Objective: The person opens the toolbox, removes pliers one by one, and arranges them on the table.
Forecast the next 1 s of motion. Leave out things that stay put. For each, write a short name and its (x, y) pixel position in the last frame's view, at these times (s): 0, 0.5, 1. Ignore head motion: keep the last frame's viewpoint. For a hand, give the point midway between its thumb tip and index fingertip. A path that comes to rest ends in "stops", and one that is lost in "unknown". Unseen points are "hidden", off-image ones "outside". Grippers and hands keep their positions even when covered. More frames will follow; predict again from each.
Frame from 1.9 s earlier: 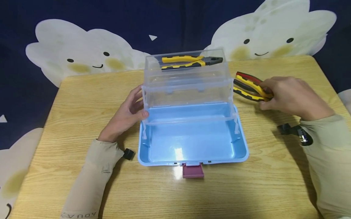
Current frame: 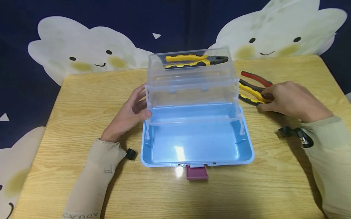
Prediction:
right hand: (262, 106) (258, 96) unknown

